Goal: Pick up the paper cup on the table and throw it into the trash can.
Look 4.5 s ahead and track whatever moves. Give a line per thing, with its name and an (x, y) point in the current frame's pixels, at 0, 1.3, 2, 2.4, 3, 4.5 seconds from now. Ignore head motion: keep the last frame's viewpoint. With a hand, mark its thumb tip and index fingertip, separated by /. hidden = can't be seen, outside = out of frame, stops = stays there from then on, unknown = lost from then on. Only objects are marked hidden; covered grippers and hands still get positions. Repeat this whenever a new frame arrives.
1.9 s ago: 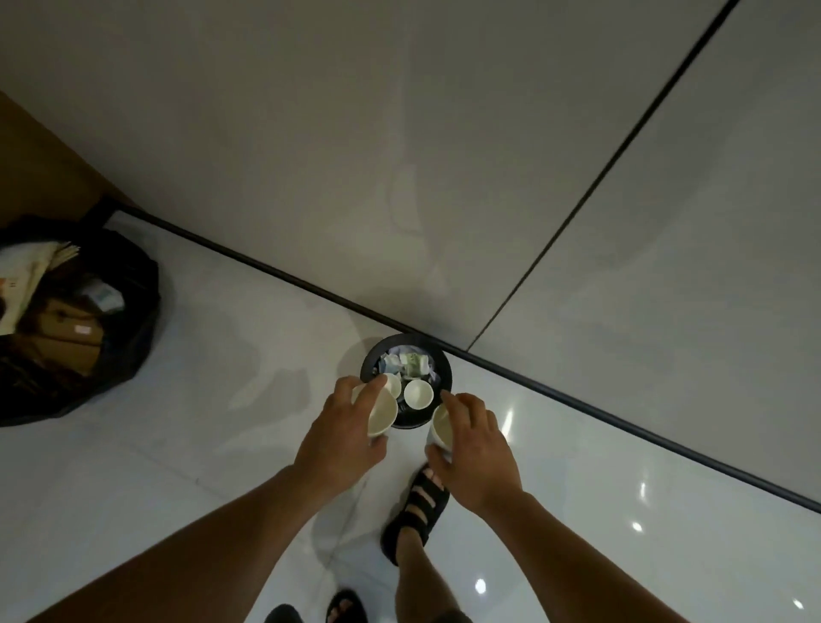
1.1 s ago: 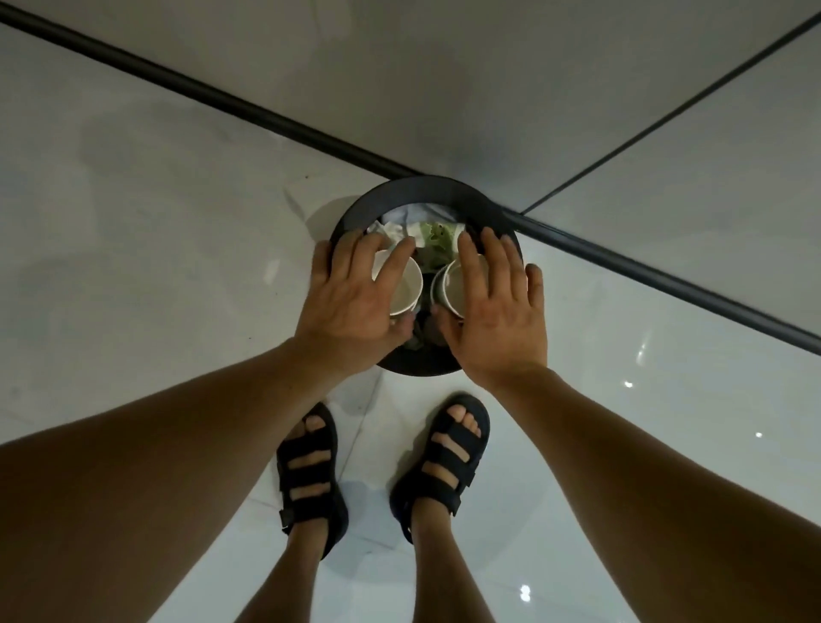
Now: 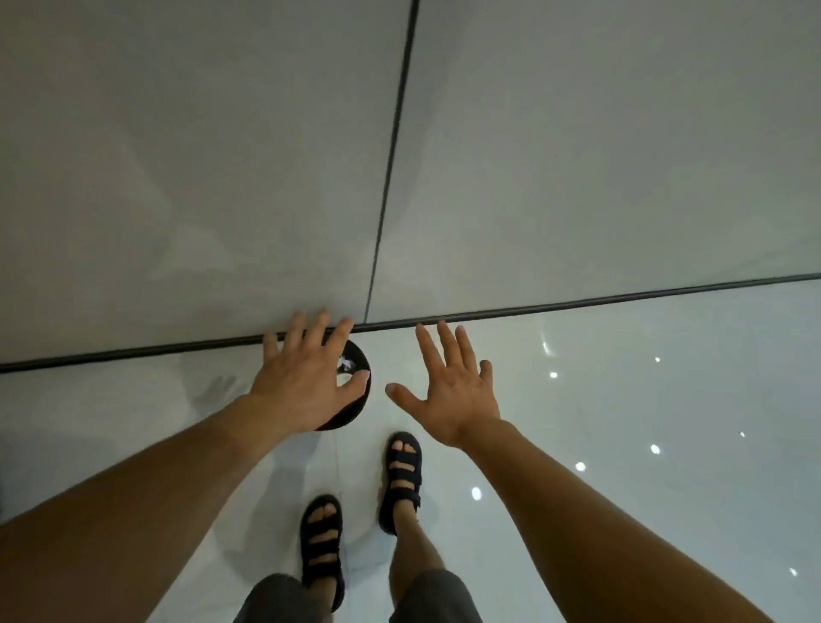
left hand: (366, 369)/(347, 313) outside outside outside outside outside
right hand: (391, 381)/(422, 323) outside outside outside outside outside

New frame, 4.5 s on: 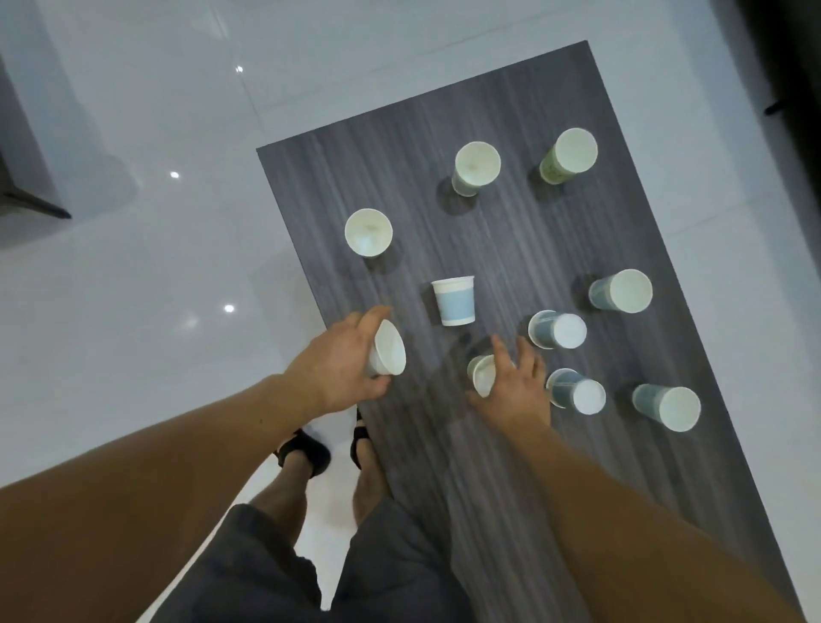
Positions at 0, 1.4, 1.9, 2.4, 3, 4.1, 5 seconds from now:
white paper cup: (386, 348) outside outside outside outside outside outside
green and white paper cup: (484, 374) outside outside outside outside outside outside
right hand: (467, 393)/(497, 337) outside unknown

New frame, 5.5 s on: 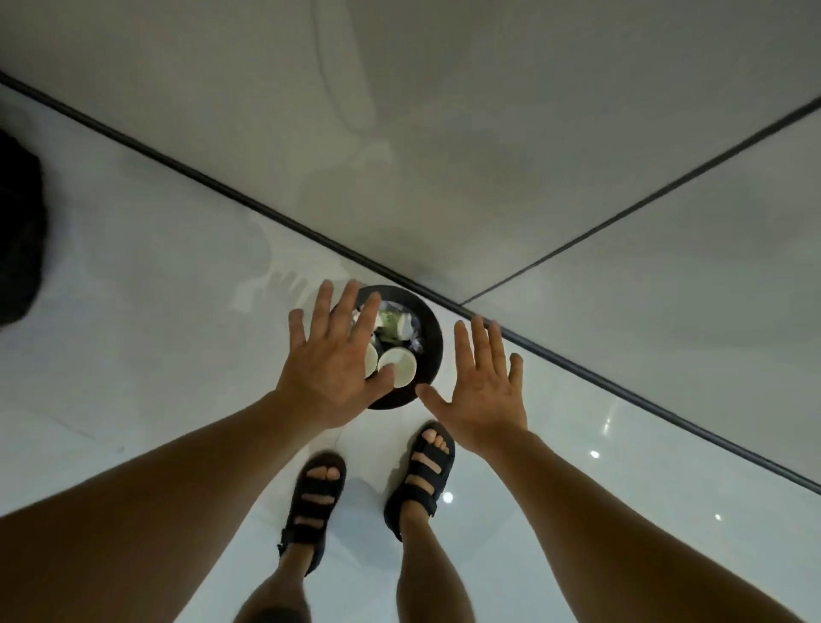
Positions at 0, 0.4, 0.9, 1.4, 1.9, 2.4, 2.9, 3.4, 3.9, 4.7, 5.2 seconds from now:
left hand: (394, 361)/(370, 294) (607, 516)/(602, 312) unknown
right hand: (417, 380)/(462, 318) (684, 599)/(815, 504) unknown

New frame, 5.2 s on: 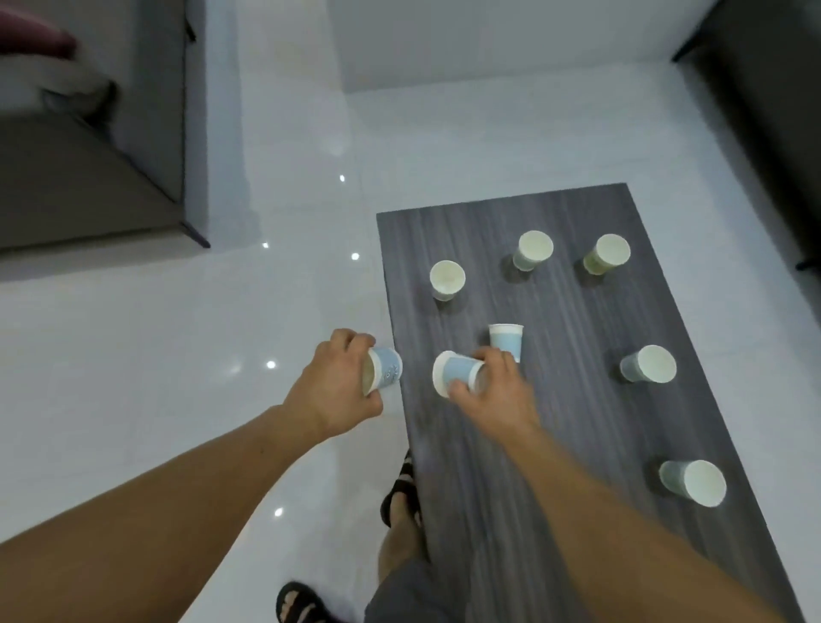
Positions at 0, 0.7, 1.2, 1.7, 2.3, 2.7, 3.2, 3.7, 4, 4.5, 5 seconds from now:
blue and white paper cup: (381, 369) outside hidden hidden hidden hidden hidden hidden outside outside outside
blue and white paper cup: (458, 374) outside outside hidden hidden hidden hidden outside outside outside outside
left hand: (380, 392)/(373, 337) outside unknown
right hand: (453, 383)/(473, 359) outside unknown

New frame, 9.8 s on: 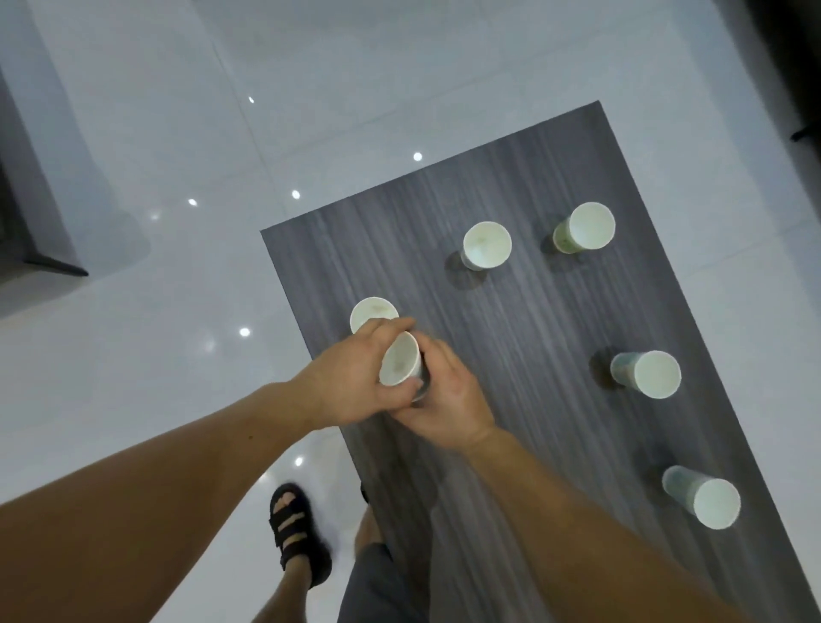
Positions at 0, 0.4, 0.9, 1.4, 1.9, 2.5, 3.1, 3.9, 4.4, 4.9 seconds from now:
blue and white paper cup: (403, 362) (230, 387) outside hidden hidden hidden hidden outside outside outside
white paper cup: (373, 315) (369, 320) (130, 487) outside hidden hidden hidden outside outside outside
left hand: (424, 382)/(416, 315) (250, 405)/(216, 343) outside unknown
right hand: (382, 399)/(400, 336) (363, 360)/(356, 298) (115, 537)/(71, 459) outside unknown

